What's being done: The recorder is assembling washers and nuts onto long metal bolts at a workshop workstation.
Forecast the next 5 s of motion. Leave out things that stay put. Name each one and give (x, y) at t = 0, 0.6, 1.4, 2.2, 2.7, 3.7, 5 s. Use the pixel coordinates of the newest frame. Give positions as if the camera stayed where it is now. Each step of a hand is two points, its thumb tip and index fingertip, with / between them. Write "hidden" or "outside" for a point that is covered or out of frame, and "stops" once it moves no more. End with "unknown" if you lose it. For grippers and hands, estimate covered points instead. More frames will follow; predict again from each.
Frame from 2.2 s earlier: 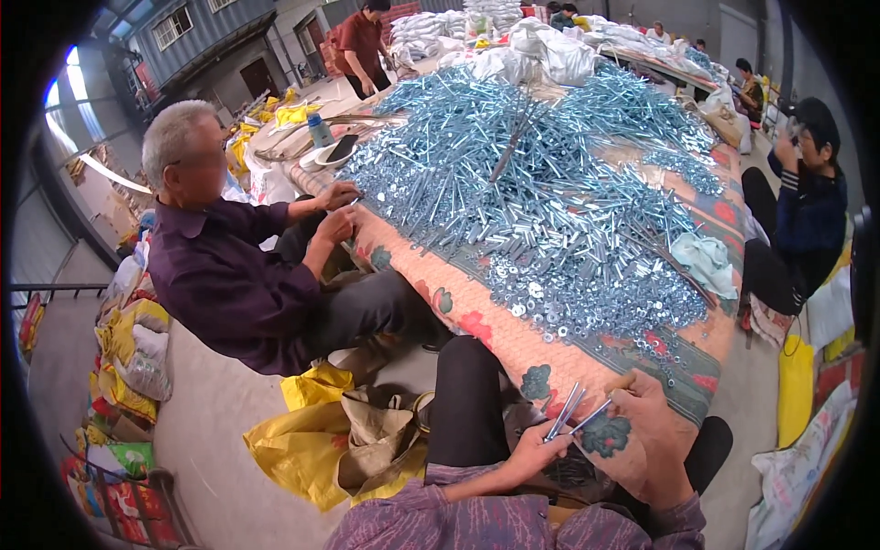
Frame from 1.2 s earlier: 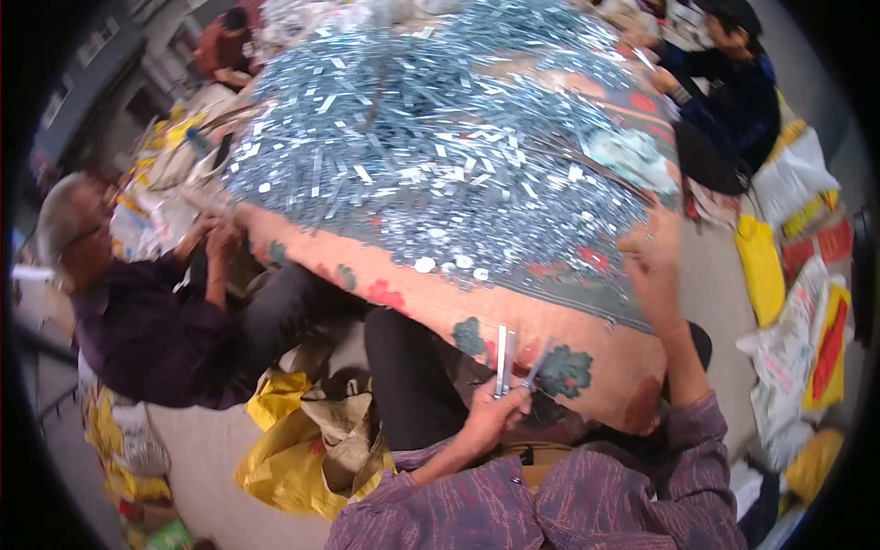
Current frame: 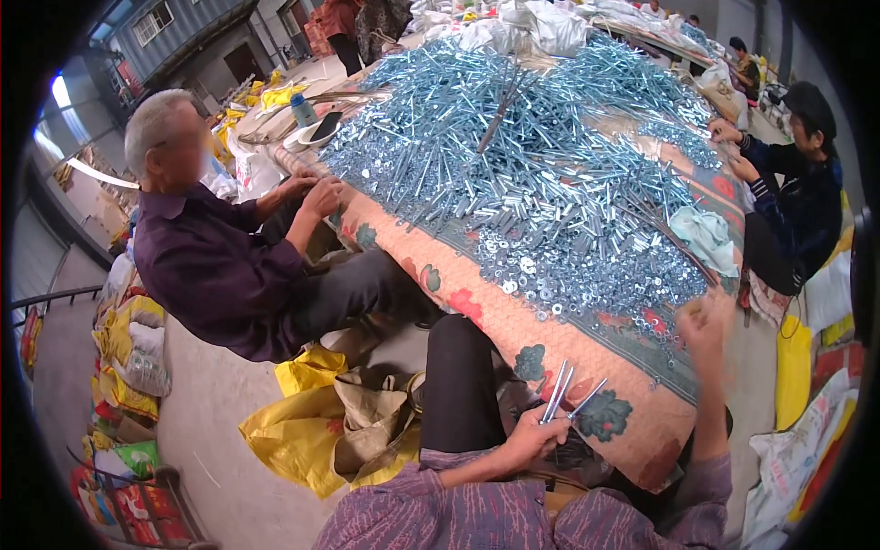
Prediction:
long metal bolt: (587, 399) (598, 408) (601, 395) (599, 385) (606, 404) hidden hidden
long metal bolt: (561, 393) (573, 396) (550, 383) (549, 378) (562, 388) (557, 375) (576, 396)
long metal bolt: (554, 390) (565, 393) (543, 380) (543, 376) (551, 386) (544, 370) (559, 383)
left hand: (568, 420)/(567, 422) (572, 428)/(572, 429) (560, 412)/(560, 411) (561, 408)/(561, 410) (557, 411)/(559, 411) (543, 394)/(555, 398) (558, 417)/(565, 418)
right hand: (684, 316)/(686, 317) (598, 407)/(601, 401) (604, 401)/(605, 383) (612, 389)/(601, 379) (599, 410)/(597, 398) (628, 331)/(624, 325) (594, 385)/(595, 374)

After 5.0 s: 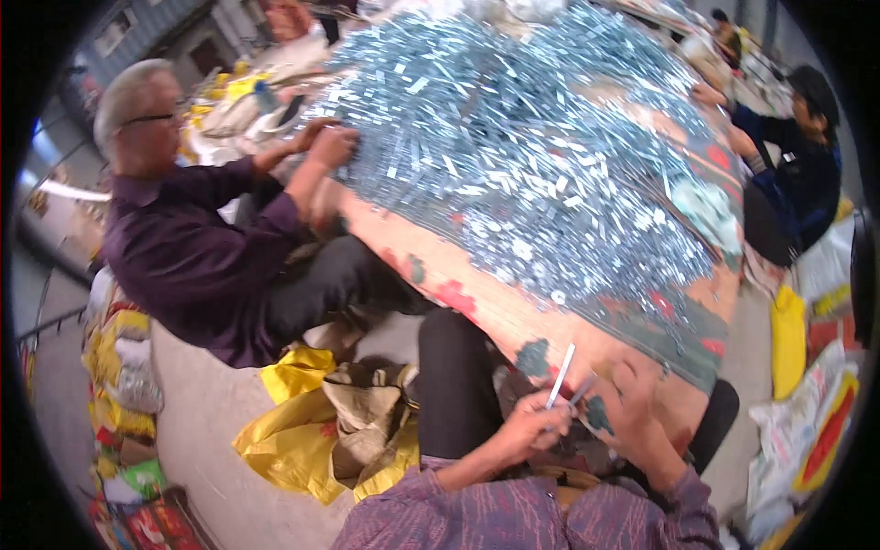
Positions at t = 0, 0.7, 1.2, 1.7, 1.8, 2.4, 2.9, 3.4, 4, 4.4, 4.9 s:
long metal bolt: (582, 389) (590, 389) (588, 383) (595, 394) (594, 392) (603, 401) (615, 395) (623, 391) (599, 369) (620, 382) hidden
long metal bolt: (561, 375) (566, 376) (561, 376) (568, 382) (567, 380) (579, 382) (579, 383) (567, 375) (551, 368) (570, 376) (566, 368)
left hand: (563, 412)/(570, 411) (572, 409)/(572, 410) (570, 406)/(569, 410) (573, 414)/(571, 419) (573, 414)/(572, 418) (577, 419)/(581, 415) (580, 413)/(585, 415) (572, 409)/(574, 408) (566, 402)/(567, 403) (574, 406)/(572, 408) (557, 394)/(568, 400)
right hand: (600, 378)/(602, 367) (681, 284)/(686, 278) (659, 320)/(658, 314) (621, 373)/(620, 360) (624, 375)/(622, 360) (609, 403)/(604, 391) (618, 400)/(615, 393) (622, 394)/(621, 379) (632, 380)/(620, 363) (605, 391)/(599, 380) (621, 374)/(617, 350)

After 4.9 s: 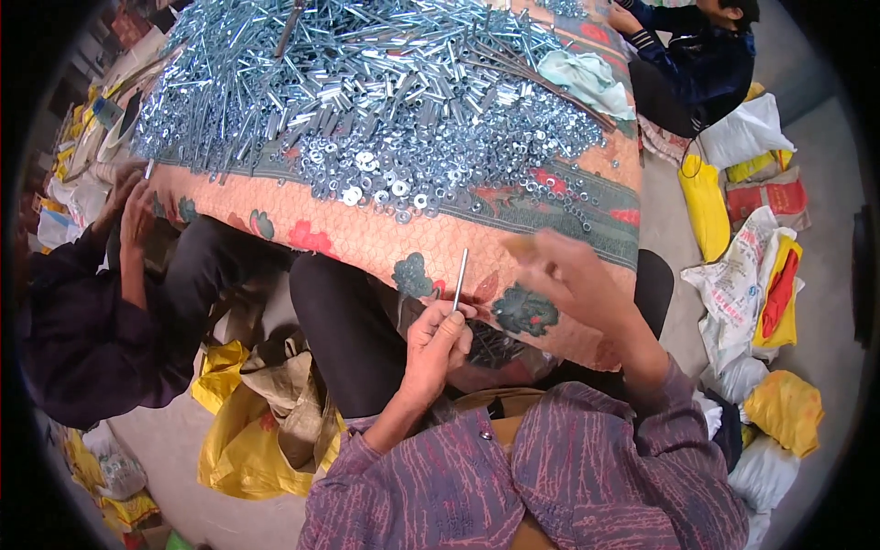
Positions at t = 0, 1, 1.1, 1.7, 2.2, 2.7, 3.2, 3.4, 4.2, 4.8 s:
long metal bolt: (459, 280) (459, 280) (457, 279) (463, 280) (468, 286) (480, 286) (489, 294) (486, 316) (502, 293) (486, 293)
left hand: (458, 313)/(473, 315) (456, 310)/(467, 312) (454, 310)/(465, 311) (448, 305)/(467, 313) (453, 312)/(468, 312) (465, 315)/(471, 311) (470, 322)/(478, 326) (474, 329)/(486, 335) (481, 316)/(490, 321) (475, 307)/(483, 314)
right hand: (524, 273)/(512, 247) (526, 220)/(524, 214) (528, 220)/(527, 215) (524, 199)/(524, 196) (525, 199)/(526, 188) (512, 251)/(505, 247) (511, 271)/(511, 266) (514, 274)/(513, 269) (517, 267)/(517, 256) (512, 302)/(493, 286)

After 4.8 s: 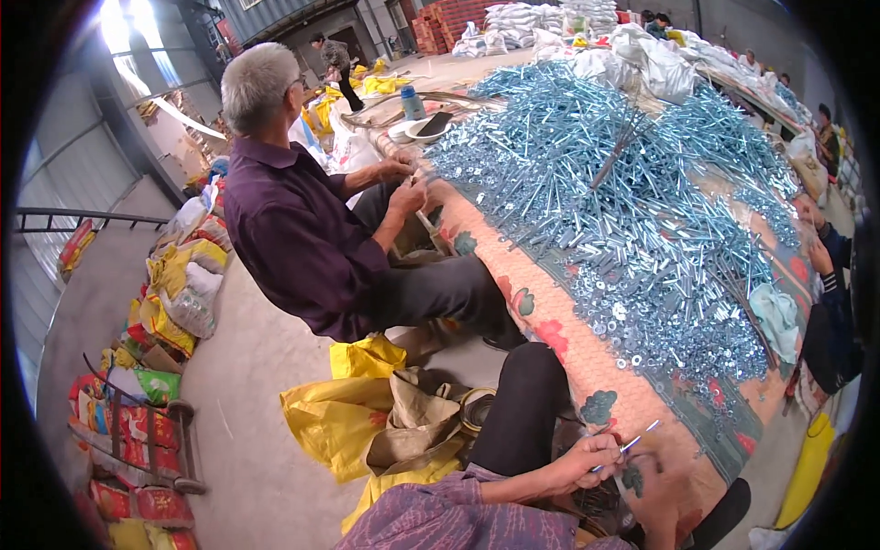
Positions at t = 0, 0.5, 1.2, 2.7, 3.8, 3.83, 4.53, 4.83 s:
long metal bolt: (628, 444) (636, 445) (635, 452) (665, 446) (601, 486) (598, 487) hidden hidden
rusty wire hand rake: (744, 308) (744, 308) (744, 308) (744, 308) (744, 308) (744, 308) (744, 284) (746, 260)
left hand: (616, 449)/(616, 458) (617, 456)/(610, 465) (614, 460)/(608, 467) (628, 454)/(624, 471) (584, 478)/(575, 479) (580, 478)/(575, 478) (577, 474)/(587, 462) (591, 462)/(590, 465)
right hand: (641, 459)/(638, 441) (689, 413)/(690, 403) (659, 442)/(658, 434) (668, 452)/(667, 442) (718, 405)/(716, 401) (725, 389)/(725, 385) (747, 293)/(748, 282) (734, 253)/(734, 231)

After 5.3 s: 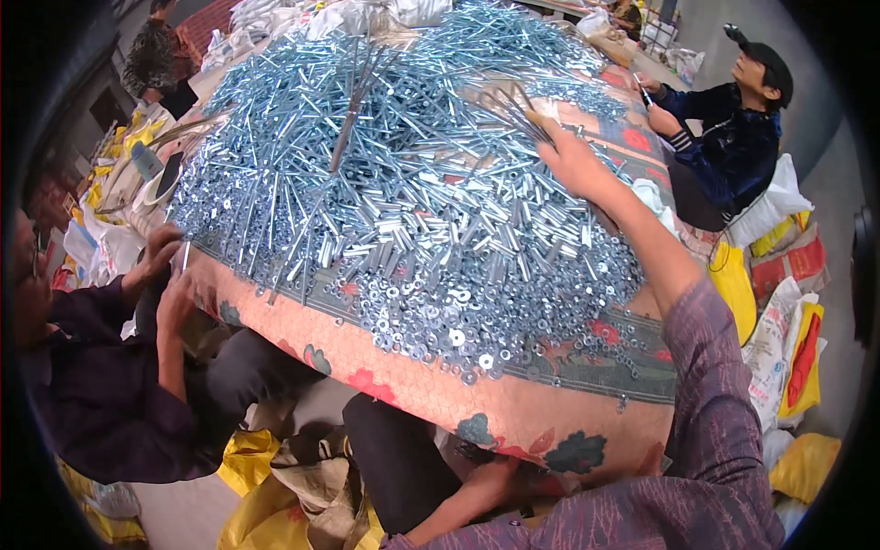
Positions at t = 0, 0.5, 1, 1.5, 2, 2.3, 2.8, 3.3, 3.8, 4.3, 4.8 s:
rusty wire hand rake: (550, 144) (471, 138) (397, 130) (395, 142) (472, 213) (510, 232) (596, 192) (594, 211) stops
gray wire hand rake: (351, 117) (351, 117) (351, 117) (351, 117) (410, 111) (405, 153) stops
left hand: (527, 473)/(524, 450) (543, 471)/(542, 463) (538, 477)/(540, 453) (542, 480)/(544, 461) (502, 465)/(506, 458) (391, 320)/(367, 295) (428, 268)/(400, 239) (435, 284)/(414, 256) (377, 296)/(362, 270) (390, 298)/(386, 285) (414, 326)/(408, 319)
right hand: (540, 149)/(528, 118) (479, 147)/(454, 115) (421, 151)/(400, 120) (402, 157)/(401, 125) (490, 227)/(451, 193) (545, 249)/(498, 206) (605, 220)/(593, 177) (468, 236)/(450, 183) (479, 225)/(470, 208) (496, 218)/(499, 200) (511, 226)/(509, 218)

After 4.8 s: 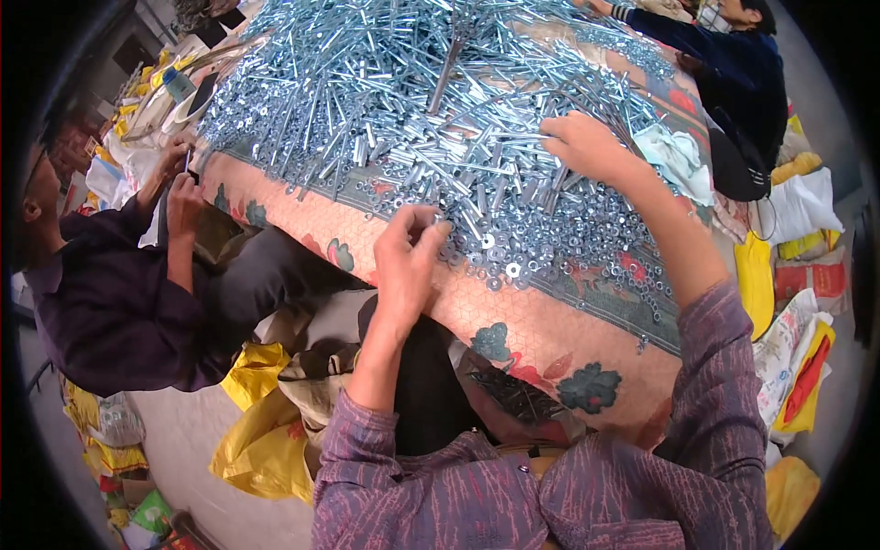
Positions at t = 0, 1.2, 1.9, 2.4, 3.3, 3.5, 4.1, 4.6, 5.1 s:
bunch of long metal bolts: (529, 137) (518, 211) (581, 247) (609, 272) (558, 290) (565, 261) (546, 267) (624, 291) (627, 305)
handful of short metal sleeves: (429, 227) (465, 259) (483, 288) (498, 303) (509, 318) (512, 314) (521, 301) (529, 290) (519, 294)
long metal bolt: hidden hidden (556, 281) (559, 289) (470, 289) (456, 241) (493, 216) (492, 267) (484, 282)
left hand: (440, 228)/(434, 221) (475, 264)/(467, 242) (487, 286)/(482, 279) (495, 295)/(496, 294) (506, 292)/(506, 293) (473, 252)/(477, 244) (513, 232)/(511, 242) (525, 278)/(531, 289) (510, 286)/(514, 293)
right hand: (546, 146)/(545, 139) (539, 238)/(534, 247) (569, 258)/(555, 257) (589, 278)/(573, 269) (541, 312)/(536, 295) (563, 296)/(543, 290) (557, 296)/(541, 295) (615, 290)/(596, 285) (615, 300)/(609, 288)

